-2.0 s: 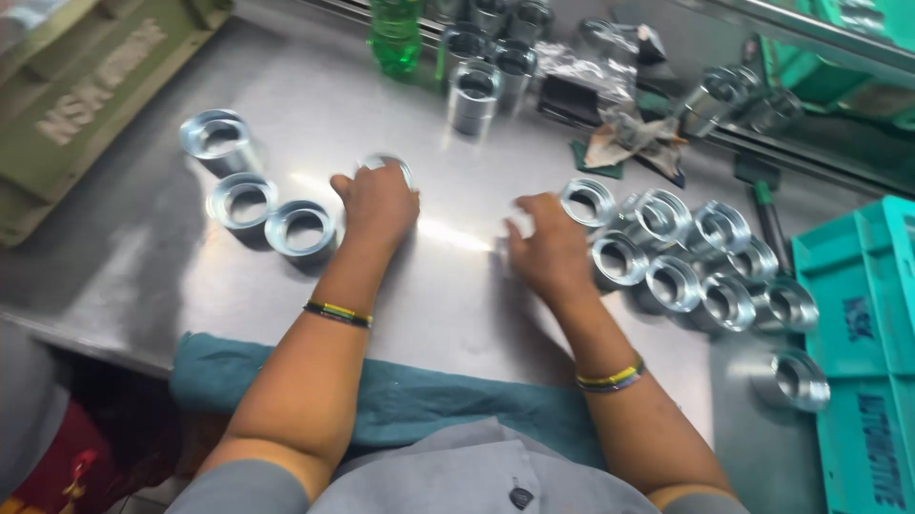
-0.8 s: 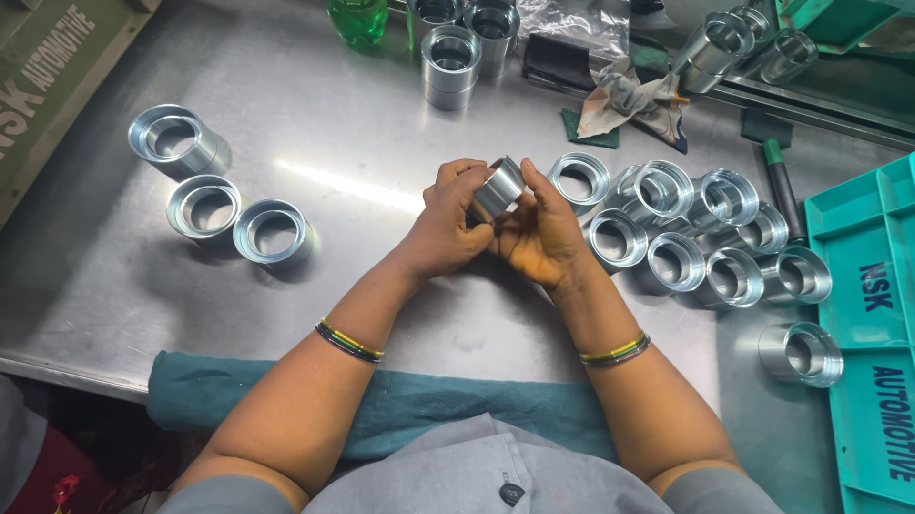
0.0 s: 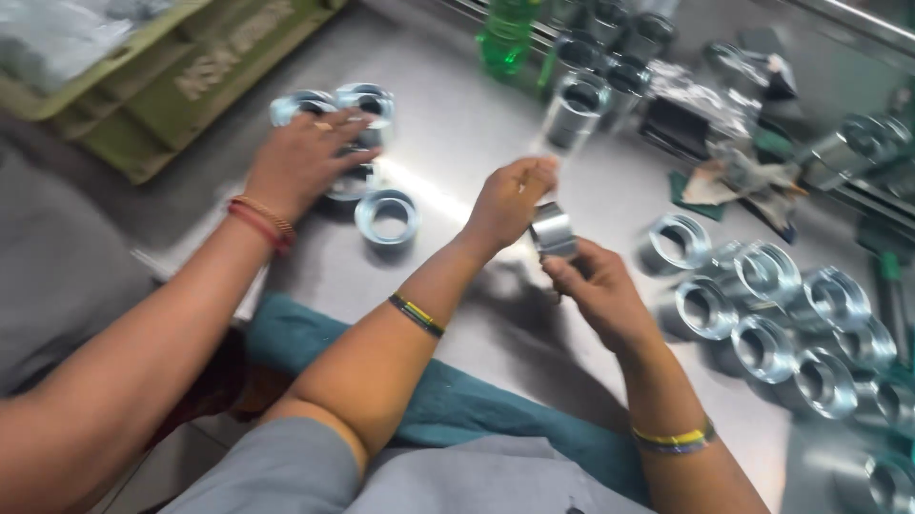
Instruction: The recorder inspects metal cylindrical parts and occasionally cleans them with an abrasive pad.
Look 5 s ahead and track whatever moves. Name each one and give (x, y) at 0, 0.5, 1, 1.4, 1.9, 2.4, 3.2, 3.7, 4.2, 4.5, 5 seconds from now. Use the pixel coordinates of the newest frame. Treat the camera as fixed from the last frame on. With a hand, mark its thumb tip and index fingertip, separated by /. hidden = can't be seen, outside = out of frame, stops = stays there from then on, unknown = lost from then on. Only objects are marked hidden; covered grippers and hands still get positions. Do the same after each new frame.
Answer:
shiny steel ring: (552, 231) (670, 213) (686, 212) stops
shiny steel ring: (365, 106) (403, 146) (565, 194) (640, 221) (618, 224) (606, 222) (567, 204) (566, 194) (611, 130) stops
shiny steel ring: (302, 110) (302, 110) (302, 110) (302, 110) (302, 110) (302, 110) (302, 110) (302, 110) (441, 127) (490, 178) (579, 212)
left hand: (527, 174)/(527, 203) (465, 175)/(435, 134) (569, 214)/(567, 203) (572, 258)/(593, 211) (573, 255)/(586, 217) (586, 262)/(591, 217) (580, 235)/(571, 212) (568, 215)/(566, 204) (498, 193)/(455, 134) (513, 207)/(499, 182) (567, 252)/(572, 206)
right hand: (551, 264)/(539, 263) (638, 232)/(659, 230) (601, 205)/(549, 218) (627, 201)/(579, 209) (588, 226)/(593, 193) (623, 201)/(562, 215) (603, 213)/(538, 249) (573, 222)/(553, 215) (605, 154)/(602, 135) (555, 210)/(555, 197) (571, 233)/(584, 192)

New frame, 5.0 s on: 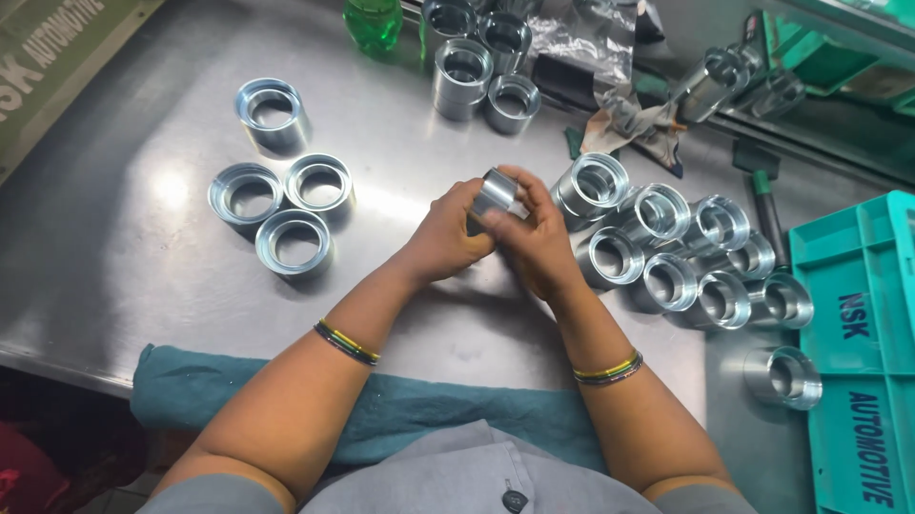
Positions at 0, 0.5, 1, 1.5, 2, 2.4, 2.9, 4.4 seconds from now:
shiny steel ring: (496, 194) (503, 201) (500, 197) (483, 210) (640, 221) (641, 240) stops
shiny steel ring: (317, 186) (317, 186) (317, 186) (317, 186) (401, 177) (481, 179) (506, 196) (510, 200)
left hand: (495, 235)/(494, 188) (488, 243)/(501, 186) (488, 238)/(497, 181) (456, 167)/(469, 191) (469, 187)/(438, 142) (489, 209)/(483, 186) (490, 236)/(498, 180) (512, 240)/(510, 183)
right hand: (492, 216)/(502, 172) (528, 181)/(486, 193) (533, 179)/(490, 188) (527, 197)/(501, 212) (615, 247)/(623, 228) (512, 191)/(491, 205) (512, 192)/(491, 182) (533, 185)/(506, 186)

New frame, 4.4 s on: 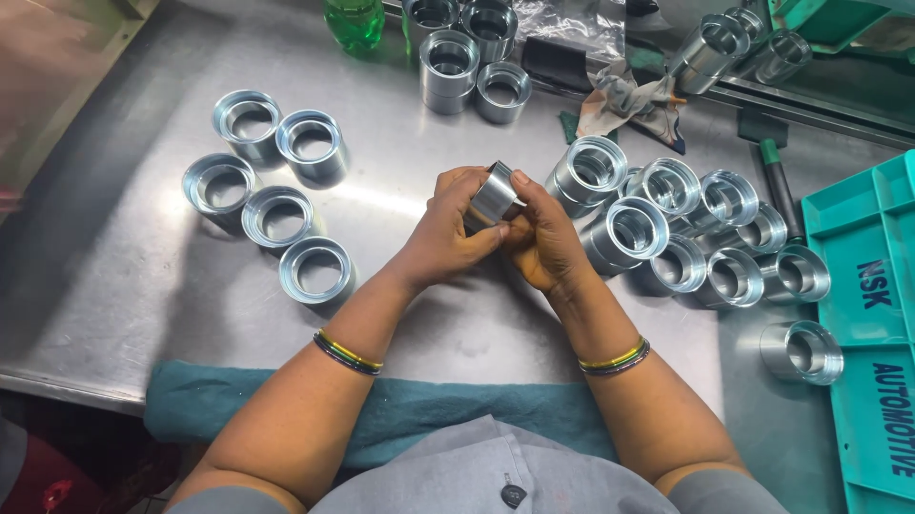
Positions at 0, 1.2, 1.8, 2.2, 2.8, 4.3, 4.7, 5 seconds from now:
shiny steel ring: (493, 194) (512, 84) (514, 61) stops
shiny steel ring: (309, 140) (308, 135) (450, 158) (486, 186) (491, 187) (693, 319) (715, 302) (715, 302)
shiny steel ring: (246, 120) (246, 120) (246, 120) (246, 120) (246, 120) (420, 155) (467, 164) (484, 180)
left hand: (503, 233)/(497, 175) (434, 169)/(366, 117) (467, 195)/(457, 172) (482, 224)/(489, 188) (482, 233)/(489, 171) (469, 198)/(429, 159) (474, 195)/(471, 169) (478, 217)/(485, 171)
right hand: (520, 175)/(493, 178) (503, 122)/(509, 105) (488, 172)/(476, 177) (523, 169)/(479, 181) (506, 198)/(501, 158) (652, 341)/(671, 330) (489, 173)/(504, 150) (510, 166)/(487, 152)

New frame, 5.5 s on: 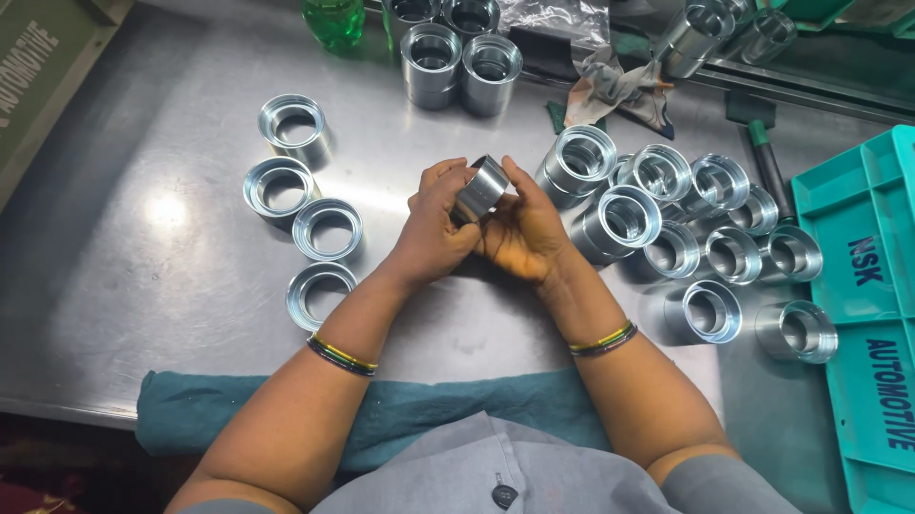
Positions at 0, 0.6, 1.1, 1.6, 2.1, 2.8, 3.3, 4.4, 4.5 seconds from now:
shiny steel ring: (482, 187) (469, 188) (551, 267) (755, 230) (748, 237) stops
shiny steel ring: (327, 230) (327, 230) (341, 207) (454, 202) (492, 185) (499, 204) (506, 207) (498, 202) (493, 202)
left hand: (471, 226)/(479, 172) (477, 213)/(482, 183) (451, 183)/(416, 173) (481, 230)/(457, 213) (506, 208)/(496, 194) (496, 237)/(500, 205) (494, 248)/(505, 193) (480, 173)/(490, 193) (457, 173)/(477, 195)
right hand: (507, 161)/(462, 179) (500, 171)/(472, 187) (553, 299)/(566, 283) (719, 245)/(728, 219) (533, 188)/(497, 210) (520, 191)/(495, 203) (537, 186)/(504, 188) (545, 199)/(521, 205) (553, 197)/(523, 213)

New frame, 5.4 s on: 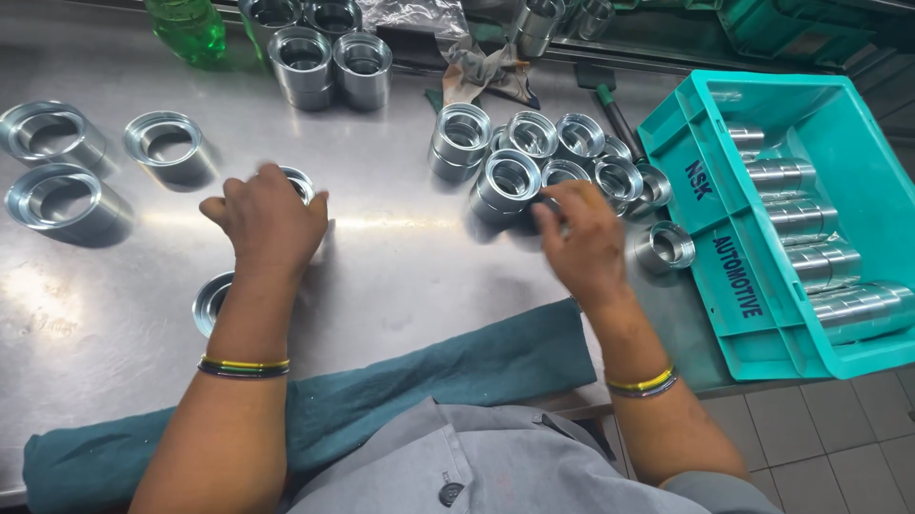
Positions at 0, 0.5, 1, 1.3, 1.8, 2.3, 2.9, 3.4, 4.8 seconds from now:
shiny steel ring: (565, 184) (545, 183) stops
shiny steel ring: (287, 188) (350, 184) (342, 186) (344, 184) (338, 203) (518, 263) (540, 257) stops
shiny steel ring: (163, 141) (163, 141) (163, 141) (163, 141) (163, 141) (206, 193) (339, 174) (360, 183) (486, 227)
shiny steel ring: (54, 198) (54, 198) (54, 198) (54, 198) (54, 198) (54, 198) (54, 198) (54, 198) (201, 203)
left hand: (324, 189)/(281, 169) (367, 213)/(355, 171) (365, 228)/(356, 181) (366, 226)/(350, 170) (324, 173)/(340, 194) (317, 185)/(262, 167) (357, 202)/(349, 173) (371, 226)/(361, 184) (315, 174)/(258, 152)
right hand: (536, 207)/(542, 190) (392, 156)/(341, 204) (355, 215)/(351, 157) (366, 195)/(358, 153) (407, 176)/(379, 205) (527, 292)/(528, 270) (384, 152)/(342, 199) (374, 181)/(357, 166) (471, 251)/(472, 235)

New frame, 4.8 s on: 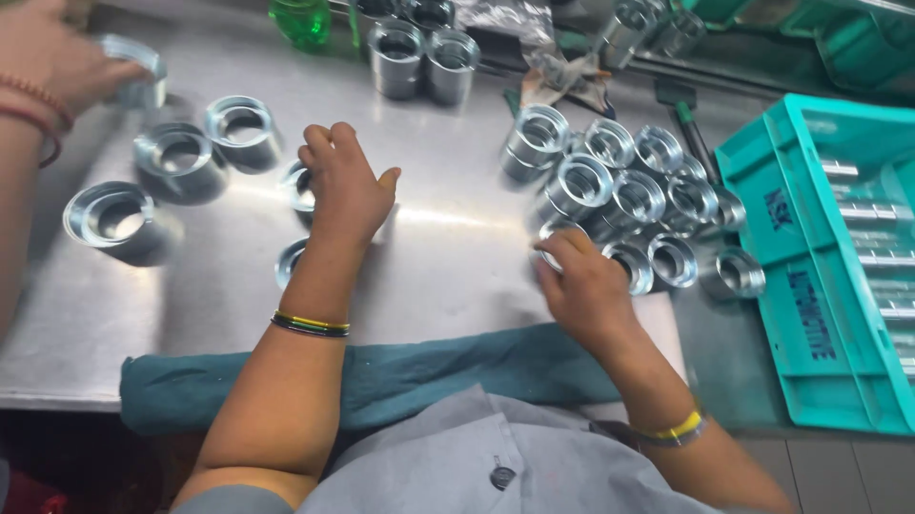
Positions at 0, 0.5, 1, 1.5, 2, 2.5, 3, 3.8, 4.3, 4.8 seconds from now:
shiny steel ring: (305, 187) (441, 179) (462, 195) (458, 204) (441, 204) (493, 194) (506, 203) stops
shiny steel ring: (239, 126) (239, 126) (239, 126) (239, 126) (239, 126) (304, 173) (437, 168) (424, 175) (379, 170) (362, 168)
left hand: (397, 172)/(350, 146) (450, 214)/(445, 188) (463, 243)/(455, 184) (463, 244)/(462, 191) (426, 162)/(414, 169) (358, 181)/(343, 175) (448, 210)/(444, 167) (453, 213)/(445, 161) (440, 192)/(424, 165) (420, 200)/(425, 156)
right hand: (537, 267)/(539, 251) (477, 184)/(434, 215) (482, 196)/(461, 178) (479, 196)/(464, 182) (457, 219)/(453, 222) (471, 201)/(477, 190) (461, 174)/(448, 157) (470, 155)/(433, 199) (507, 114)/(510, 105) (525, 117)/(524, 101)

